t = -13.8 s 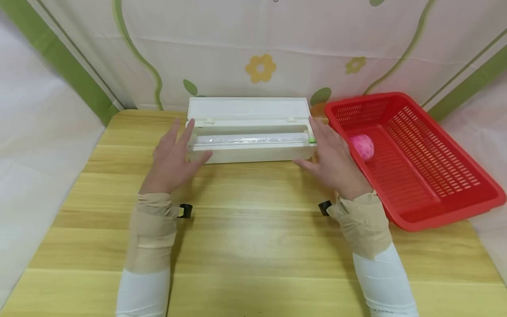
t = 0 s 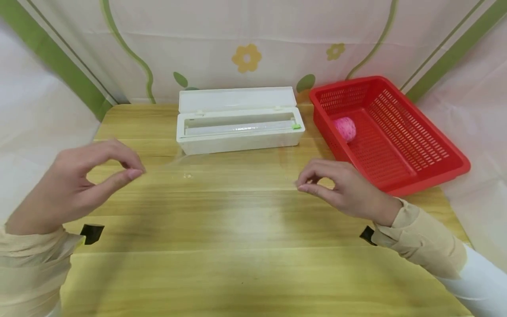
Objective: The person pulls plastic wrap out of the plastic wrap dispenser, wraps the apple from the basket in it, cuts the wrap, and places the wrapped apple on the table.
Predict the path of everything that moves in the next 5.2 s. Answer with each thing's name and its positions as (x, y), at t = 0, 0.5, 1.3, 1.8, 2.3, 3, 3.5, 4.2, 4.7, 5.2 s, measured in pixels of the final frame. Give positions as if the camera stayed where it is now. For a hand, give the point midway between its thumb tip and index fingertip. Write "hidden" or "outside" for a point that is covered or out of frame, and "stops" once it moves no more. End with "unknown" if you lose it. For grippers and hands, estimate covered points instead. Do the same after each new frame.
clear plastic wrap sheet: (234, 163) (245, 179) stops
left hand: (135, 174) (182, 227) (192, 231) (193, 224) (191, 226) (192, 227) (194, 225) (195, 224) (192, 204) (183, 153)
right hand: (301, 190) (305, 214) (300, 217) (299, 216) (301, 217) (306, 215) (311, 215) (305, 203) (303, 176) (302, 138)

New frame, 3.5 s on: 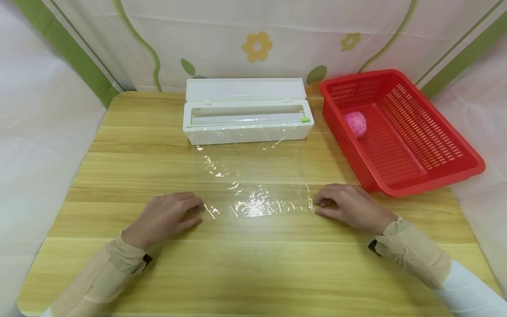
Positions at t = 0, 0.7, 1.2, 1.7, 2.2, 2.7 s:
left hand: (200, 217) (201, 216) (198, 195) (190, 144) (195, 130) (188, 129)
right hand: (317, 211) (312, 198) (311, 172) (311, 133) (307, 123) (307, 122)

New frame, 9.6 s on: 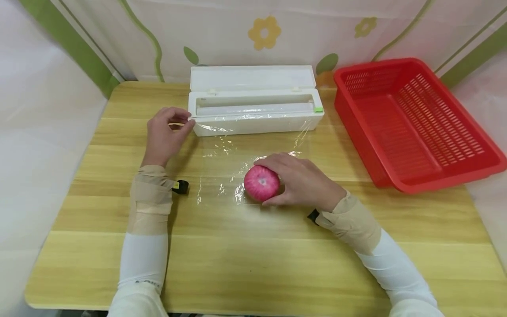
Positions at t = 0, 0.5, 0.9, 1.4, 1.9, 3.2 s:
left hand: (190, 117) (191, 117) (189, 116) (206, 123) (255, 177) (256, 187)
right hand: (259, 187) (255, 189) (255, 191) (290, 174) (319, 194) (309, 170)

